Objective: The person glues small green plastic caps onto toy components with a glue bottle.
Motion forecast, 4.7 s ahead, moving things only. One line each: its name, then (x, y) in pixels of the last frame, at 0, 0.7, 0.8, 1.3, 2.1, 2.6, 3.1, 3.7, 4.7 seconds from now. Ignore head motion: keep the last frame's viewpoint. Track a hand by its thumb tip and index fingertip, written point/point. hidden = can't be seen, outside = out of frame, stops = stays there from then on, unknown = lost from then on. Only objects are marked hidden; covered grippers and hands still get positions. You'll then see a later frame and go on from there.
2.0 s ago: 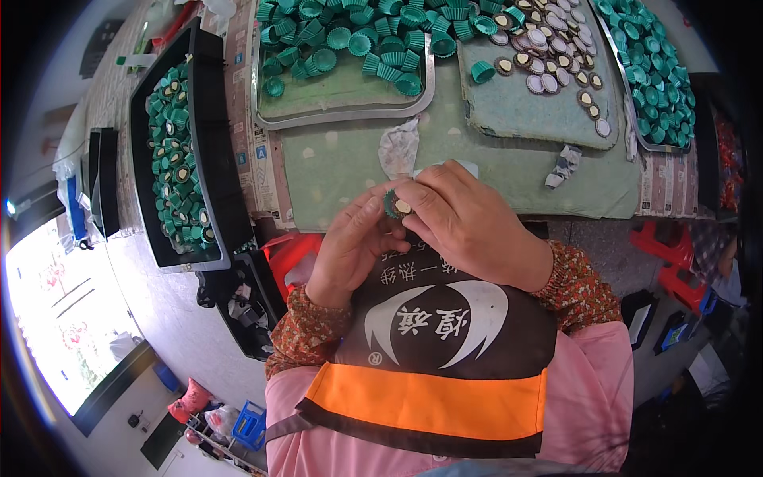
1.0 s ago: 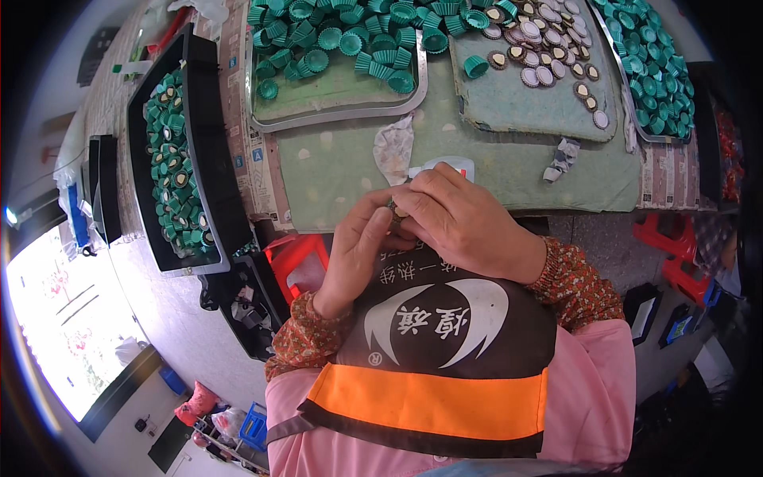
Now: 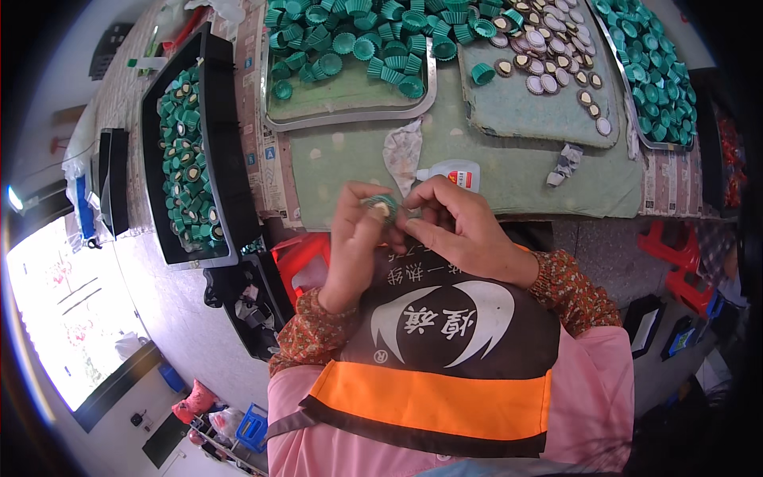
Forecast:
white glue bottle: (454, 174) (441, 178) (443, 178) (467, 158) (446, 148) (441, 177) (463, 204) (456, 222) (461, 177)
green plastic cap: hidden hidden hidden (306, 88) (406, 154) (421, 202) (401, 193) (408, 198) (374, 191)
left hand: (379, 205)/(381, 191) (314, 85)/(312, 67) (322, 81)/(322, 62) (324, 84)/(312, 74) (405, 157)/(400, 141) (403, 192)/(418, 179) (384, 197)/(407, 168) (390, 203)/(409, 175) (375, 204)/(369, 177)
right hand: (414, 228)/(416, 212) (462, 198)/(444, 159) (464, 194)/(447, 157) (461, 176)/(460, 152) (429, 168)/(435, 137) (433, 192)/(435, 161) (457, 227)/(460, 187) (446, 244)/(446, 211) (457, 187)/(458, 167)

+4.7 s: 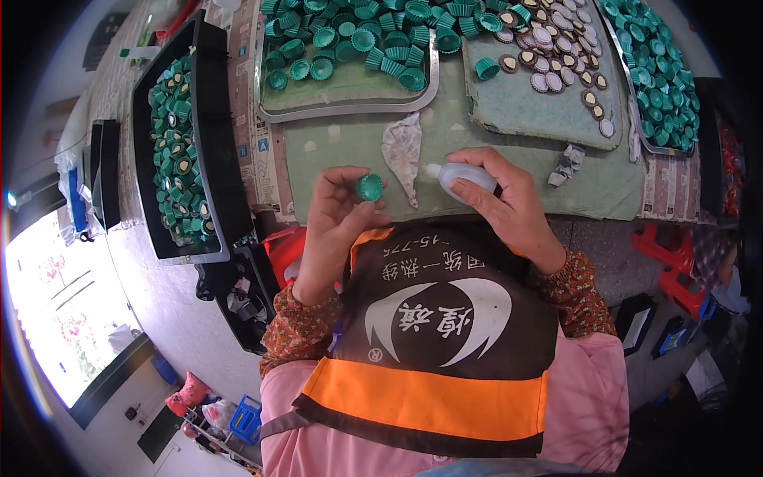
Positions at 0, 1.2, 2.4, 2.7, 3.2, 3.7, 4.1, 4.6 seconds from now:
white glue bottle: (465, 178) (455, 167) (455, 167) (455, 167) (455, 167) (455, 167) (455, 167) (443, 169)
green plastic cap: (370, 187) (381, 178) (400, 201) (402, 203) (405, 206) (409, 209) (181, 187) hidden
brown and cream toy disc: (508, 63) (511, 67) (411, 203) (411, 205) (406, 211) (409, 215) hidden hidden
left hand: (371, 201)/(364, 173) (370, 187)/(379, 157) (385, 199)/(406, 179) (391, 203)/(409, 180) (405, 212)/(406, 192) (406, 219)/(405, 196) (172, 200)/(182, 162) (316, 82)/(314, 68)
right hand: (456, 185)/(458, 164) (515, 75)/(515, 55) (423, 221)/(404, 181) (424, 222)/(408, 187) (420, 226)/(415, 195) (419, 224)/(428, 208) (458, 195)/(457, 178) (450, 189)/(435, 149)

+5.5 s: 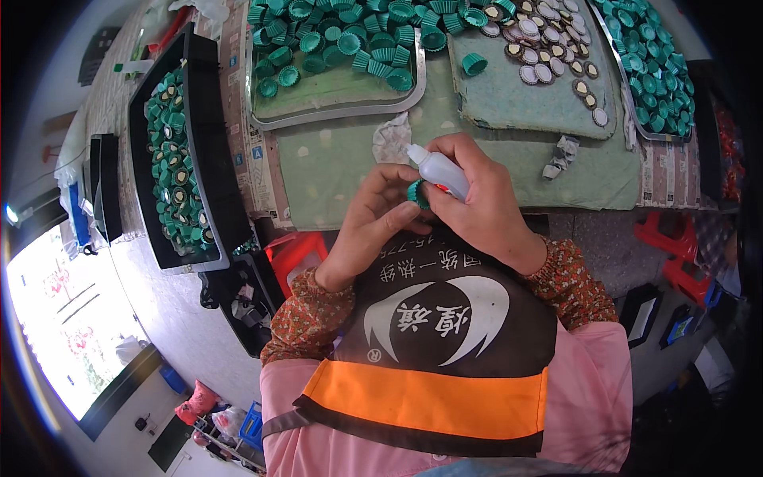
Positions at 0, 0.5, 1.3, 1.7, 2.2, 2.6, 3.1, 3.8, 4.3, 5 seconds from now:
white glue bottle: (442, 173) (458, 217) (450, 232) (460, 191) (442, 172) stops
green plastic cap: (417, 193) (388, 185) (397, 195) (374, 191) (361, 184) (364, 179) (375, 176) (380, 180) (383, 182) (397, 199)
brown and cream toy disc: hidden hidden hidden hidden hidden hidden hidden (507, 88) (501, 102) (406, 201)
left hand: (412, 205)/(414, 171) (372, 192)/(397, 161) (384, 203)/(403, 170) (358, 194)/(382, 180) (360, 196)/(356, 164) (357, 193)/(356, 161) (364, 189)/(369, 159) (362, 186)/(380, 161) (364, 188)/(381, 161) (384, 205)/(400, 177)
right hand: (428, 182)/(432, 152) (447, 230)/(447, 190) (440, 240)/(434, 211) (447, 200)/(454, 176) (442, 178)/(445, 152) (505, 114)/(508, 92) (514, 70)/(521, 67) (517, 99)/(515, 78) (507, 114)/(519, 95) (419, 219)/(415, 186)

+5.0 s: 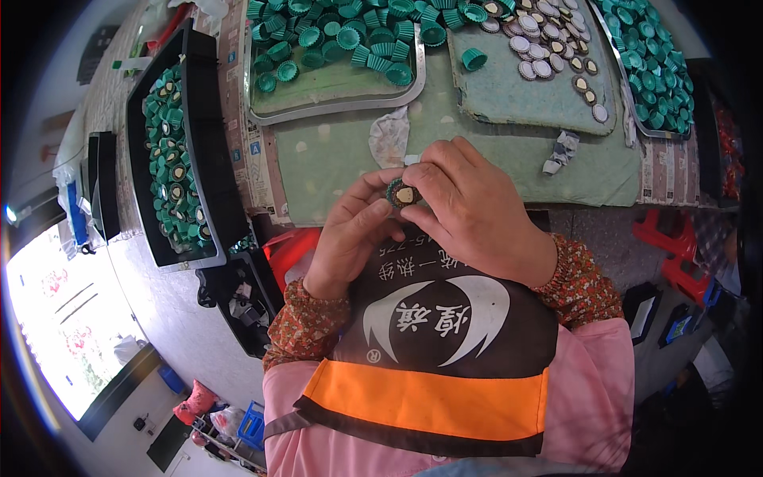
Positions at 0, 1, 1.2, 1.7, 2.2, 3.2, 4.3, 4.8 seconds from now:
white glue bottle: (415, 160) (415, 160) (415, 160) (415, 160) (438, 164) (454, 147) (450, 221) (446, 223)
green plastic cap: (396, 192) (400, 200) (402, 200) (357, 193) hidden hidden hidden hidden
green plastic cap: hidden hidden hidden hidden hidden (423, 173) (379, 184) (385, 190)
brown and cream toy disc: (405, 194) (402, 205) (400, 206) (354, 195) hidden hidden hidden hidden
left hand: (383, 199)/(399, 172) (400, 203)/(400, 184) (400, 205)/(400, 188) (349, 190)/(353, 176) (276, 121)/(282, 104) (419, 195)/(410, 155) (356, 189)/(381, 159) (366, 194)/(388, 165)
right hand: (418, 213)/(415, 179) (416, 218)/(415, 189) (417, 216)/(422, 189) (430, 207)/(434, 189) (461, 178)/(456, 148) (427, 166)/(433, 145) (431, 233)/(433, 201) (430, 232)/(427, 204)

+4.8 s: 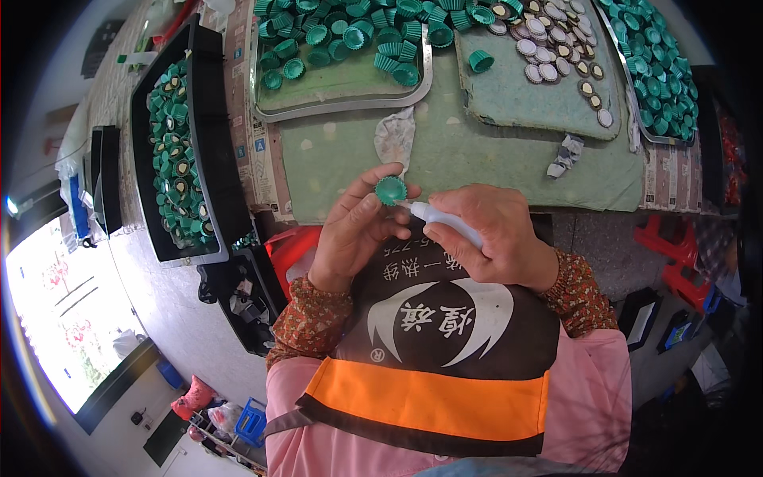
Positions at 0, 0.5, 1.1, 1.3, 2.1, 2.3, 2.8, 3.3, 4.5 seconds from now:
white glue bottle: (451, 224) (458, 208) (442, 168) stops
green plastic cap: (390, 190) (381, 188) (364, 177) (365, 176) (372, 174) (377, 174) (380, 175) (384, 177) (397, 196)
brown and cream toy disc: hidden hidden hidden hidden (523, 88) (520, 94) (521, 92) (516, 94) (407, 199)
left hand: (370, 193)/(393, 165) (357, 192)/(382, 180) (363, 192)/(356, 160) (361, 190)/(355, 158) (362, 184)/(372, 153) (366, 183)/(376, 153) (367, 184)/(379, 155) (364, 182)/(385, 156) (383, 198)/(404, 175)
right hand: (434, 233)/(432, 205) (438, 217)/(445, 190) (438, 173)/(445, 146) (446, 166)/(451, 137) (535, 86)/(529, 78) (533, 93)/(532, 82) (530, 102)/(531, 83) (523, 106)/(524, 84) (423, 215)/(405, 180)

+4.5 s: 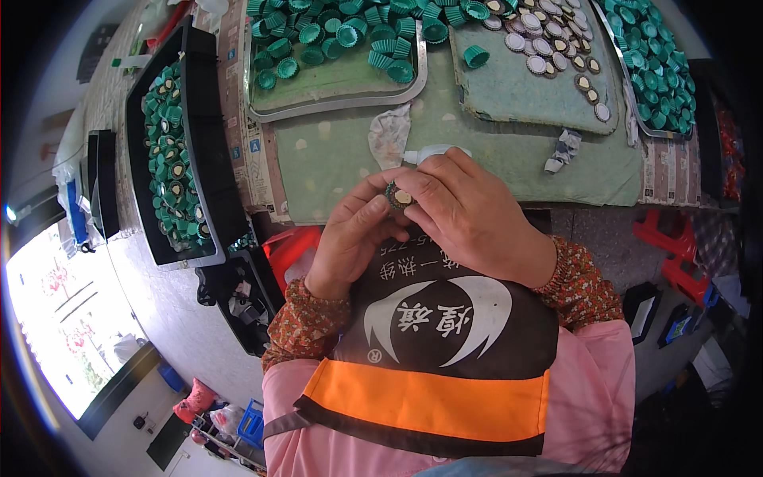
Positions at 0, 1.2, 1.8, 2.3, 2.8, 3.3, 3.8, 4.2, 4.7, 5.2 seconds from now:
white glue bottle: (432, 153) (432, 153) (432, 153) (429, 160) (439, 140) (438, 163) (453, 197) (448, 222) (445, 224) (455, 212)
green plastic cap: (266, 79) (266, 79) (266, 79) (263, 78) (407, 173) (406, 180) (376, 176) (383, 186) (387, 190) (383, 193)
left hand: (379, 197)/(400, 173) (396, 206)/(391, 186) (173, 174)/(180, 149) (264, 93)/(260, 83) (403, 189)/(397, 159) (407, 197)/(401, 162) (348, 179)/(381, 154) (356, 181)/(388, 160) (361, 182)/(395, 165) (353, 186)/(389, 184)
right hand: (419, 213)/(400, 178) (408, 215)/(415, 199) (453, 178)/(451, 161) (446, 178)/(427, 138) (418, 161)/(423, 136) (418, 177)/(430, 148) (438, 213)/(438, 169) (431, 234)/(431, 205) (430, 233)/(431, 210) (436, 227)/(441, 193)

